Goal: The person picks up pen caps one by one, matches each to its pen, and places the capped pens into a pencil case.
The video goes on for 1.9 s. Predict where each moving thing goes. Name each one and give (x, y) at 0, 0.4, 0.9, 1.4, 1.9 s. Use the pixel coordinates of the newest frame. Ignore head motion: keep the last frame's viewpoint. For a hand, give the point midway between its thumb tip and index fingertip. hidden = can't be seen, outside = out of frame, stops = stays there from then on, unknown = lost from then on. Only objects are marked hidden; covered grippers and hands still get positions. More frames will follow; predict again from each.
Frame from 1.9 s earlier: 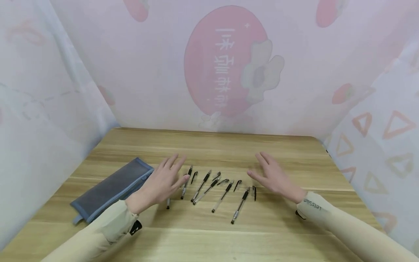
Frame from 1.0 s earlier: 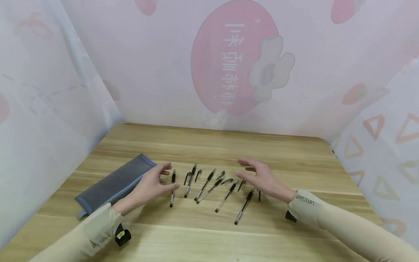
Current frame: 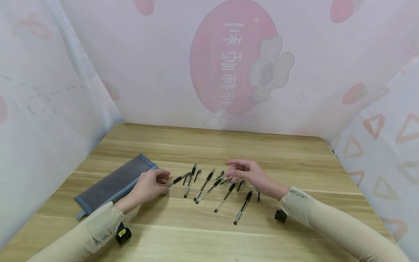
clear pen with black grip: (170, 185) (170, 185) (168, 180) (169, 177) (161, 174)
left hand: (165, 181) (165, 182) (164, 178) (164, 172) (157, 169)
right hand: (222, 167) (221, 170) (221, 170) (212, 165) (200, 160)

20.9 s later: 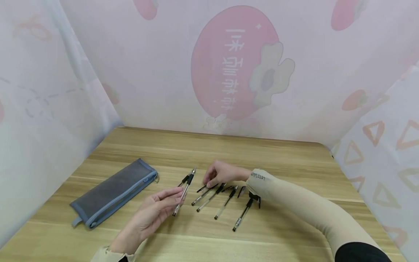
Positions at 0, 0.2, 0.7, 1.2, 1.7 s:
clear pen cap with black clip: (204, 187) (202, 187) (201, 186) (204, 173) (221, 168)
right hand: (200, 185) (200, 185) (199, 187) (202, 175) (217, 167)

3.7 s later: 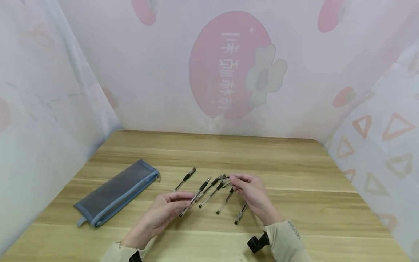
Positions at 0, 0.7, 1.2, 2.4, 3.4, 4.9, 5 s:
clear pen with black grip: (195, 197) (201, 204) (200, 206) (200, 203) (203, 193) stops
clear pen cap with black clip: (224, 178) (222, 183) (220, 186) (218, 191) stops
left hand: (187, 199) (192, 205) (192, 206) (190, 202) (183, 193) stops
right hand: (223, 178) (221, 181) (218, 183) (216, 187) (217, 191) stops

